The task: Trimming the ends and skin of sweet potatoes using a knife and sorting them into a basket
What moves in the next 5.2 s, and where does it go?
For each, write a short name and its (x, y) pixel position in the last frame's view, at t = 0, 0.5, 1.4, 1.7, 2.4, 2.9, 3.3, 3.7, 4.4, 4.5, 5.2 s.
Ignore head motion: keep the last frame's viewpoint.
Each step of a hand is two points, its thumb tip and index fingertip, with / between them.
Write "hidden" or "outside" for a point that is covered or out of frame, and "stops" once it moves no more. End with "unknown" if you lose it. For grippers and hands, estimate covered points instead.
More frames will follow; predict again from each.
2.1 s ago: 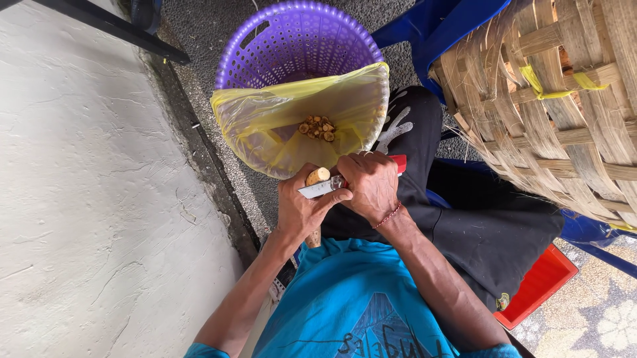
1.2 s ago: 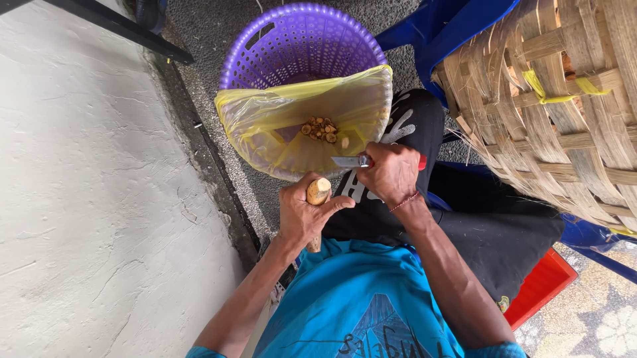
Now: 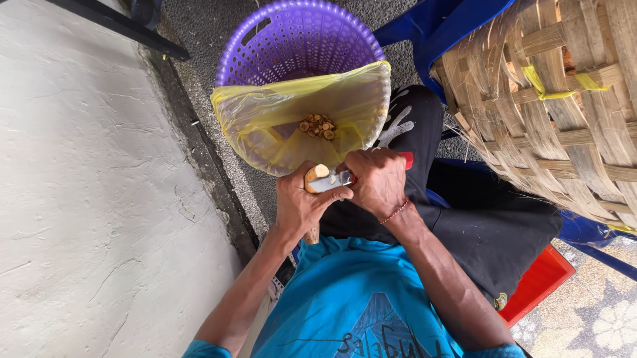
red-handled knife: (351, 176) (345, 178) (364, 150) (366, 153) (361, 162) (354, 168) (353, 172) (354, 169) (367, 150) (369, 152) (349, 172)
left hand: (353, 188)/(323, 182) (350, 188)/(323, 178) (352, 186)/(322, 183) (341, 172)/(316, 174) (314, 161)/(325, 161) (351, 174)/(332, 161) (354, 177)/(331, 168) (347, 171)/(329, 173) (343, 170)/(324, 184) (345, 173)/(322, 184) (353, 179)/(323, 171)
right hand: (337, 178)/(354, 174) (332, 187)/(353, 179) (357, 157)/(369, 158) (357, 159)/(371, 162) (355, 166)/(366, 170) (351, 161)/(356, 169) (345, 167)/(360, 173) (343, 165)/(358, 171) (364, 151)/(372, 155) (367, 151)/(374, 156) (342, 168)/(353, 172)

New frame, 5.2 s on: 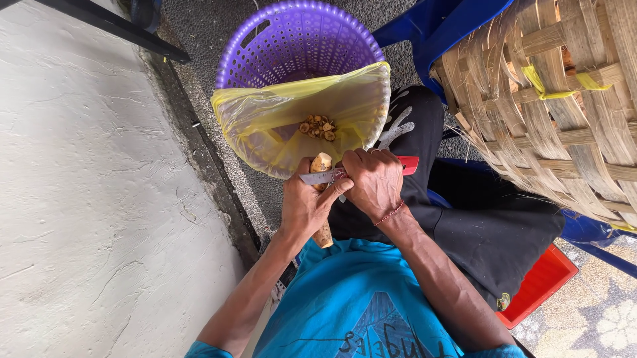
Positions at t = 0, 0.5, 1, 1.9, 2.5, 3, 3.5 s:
red-handled knife: (350, 173) (352, 170) (378, 151) (349, 174) (348, 167) (370, 154) (367, 157)
slender sweet potato: (320, 200) (323, 202) (318, 212) (319, 203) (319, 203) (314, 218) (315, 211)
left hand: (354, 181)/(324, 172) (354, 175)/(330, 177) (350, 189)/(320, 188) (351, 176)/(329, 175) (349, 170)/(327, 178) (351, 194)/(325, 197) (351, 190)/(333, 191)
right hand: (343, 169)/(354, 174) (344, 169)/(355, 170) (371, 154)/(381, 157) (340, 172)/(353, 173) (339, 163)/(351, 165) (361, 153)/(371, 156) (362, 161)/(370, 161)

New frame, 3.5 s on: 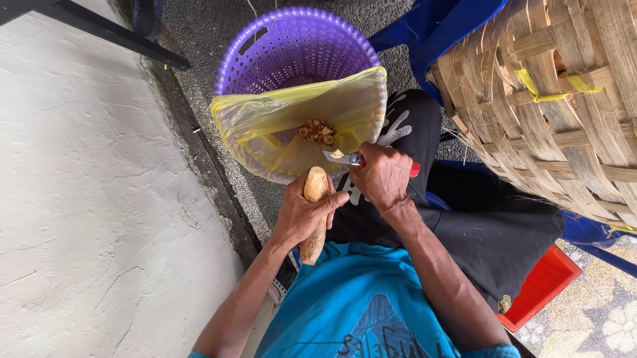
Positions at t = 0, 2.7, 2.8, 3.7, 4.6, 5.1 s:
red-handled knife: (364, 161) (460, 213) (551, 222) outside outside outside
left hand: (348, 195)/(331, 195) outside outside/(28, 16) (327, 179)/(341, 168) (328, 182)/(339, 176) (333, 185)/(345, 177)
right hand: (360, 165)/(367, 166) (441, 235)/(447, 205) (509, 245)/(508, 236) (616, 99)/outside outside (607, 84)/outside

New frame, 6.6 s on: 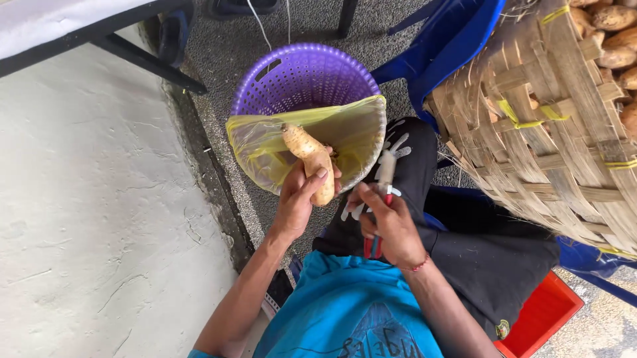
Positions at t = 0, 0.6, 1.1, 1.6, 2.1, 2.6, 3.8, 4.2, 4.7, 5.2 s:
red-handled knife: (384, 197) (404, 205) (394, 189) (392, 189) (344, 153) (332, 165) (327, 140) (325, 157) (335, 148) (332, 142)
thick curved sweet potato: (313, 161) (318, 174) (311, 168) (319, 179) (316, 186) (310, 177) (310, 181) (304, 174) (314, 175) (313, 172)
left hand: (321, 172)/(327, 151) (321, 179)/(332, 172) (343, 197)/(324, 181) (322, 185)/(334, 187) (324, 179)/(329, 187) (294, 169)/(314, 185) (297, 173)/(317, 188) (286, 168)/(300, 175) (301, 169)/(309, 188) (305, 167)/(307, 185)
right hand: (361, 184)/(350, 198) (380, 197)/(372, 204) (375, 173)/(383, 205) (366, 176)/(370, 198) (313, 148)/(315, 162) (302, 159)/(306, 145) (306, 136)/(311, 151) (292, 158)/(305, 156) (312, 135)/(323, 162) (307, 142)/(314, 154)

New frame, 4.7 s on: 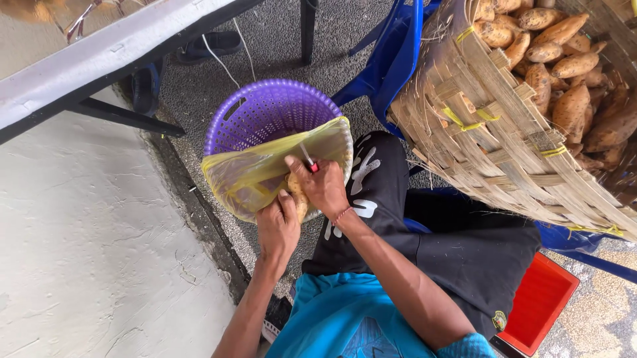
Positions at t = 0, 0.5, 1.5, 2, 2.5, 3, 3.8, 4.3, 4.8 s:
red-handled knife: (314, 167) (310, 162) (299, 189) (314, 167) (312, 165) (309, 177) (310, 184) (323, 166) (308, 183)
thick curved sweet potato: (297, 195) (295, 192) (282, 196) (296, 203) (295, 208) (297, 203) (291, 207) (307, 211) (293, 202)
left hand: (284, 191)/(294, 207) (287, 189)/(291, 205) (271, 193)/(281, 190) (283, 195)/(306, 208) (282, 196)/(305, 209) (267, 187)/(297, 198) (279, 194)/(302, 203) (293, 194)/(318, 201) (279, 192)/(300, 197)
right hand: (290, 158)/(304, 182) (286, 165)/(295, 175) (267, 187)/(278, 180) (292, 158)/(300, 180) (287, 164)/(298, 180) (286, 171)/(300, 175) (279, 186)/(291, 172) (302, 156)/(309, 170) (282, 196)/(291, 179)

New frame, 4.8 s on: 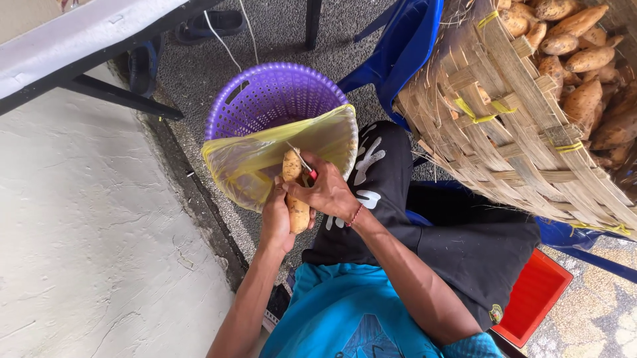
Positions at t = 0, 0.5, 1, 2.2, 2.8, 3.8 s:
red-handled knife: (312, 173) (319, 153) (316, 172) (315, 159) (328, 162) (317, 188)
thick curved sweet potato: (296, 192) (311, 198) (293, 184) (295, 200) (296, 196) (276, 162)
left hand: (281, 182)/(302, 187) (304, 182)/(324, 195) (278, 176)/(306, 197) (288, 196)/(302, 221) (290, 194)/(308, 214) (273, 160)/(278, 155)
right hand: (285, 186)/(294, 169) (293, 146)/(308, 166) (283, 178)/(293, 172) (292, 156)/(299, 171) (301, 157)/(294, 158) (288, 192)/(297, 170)

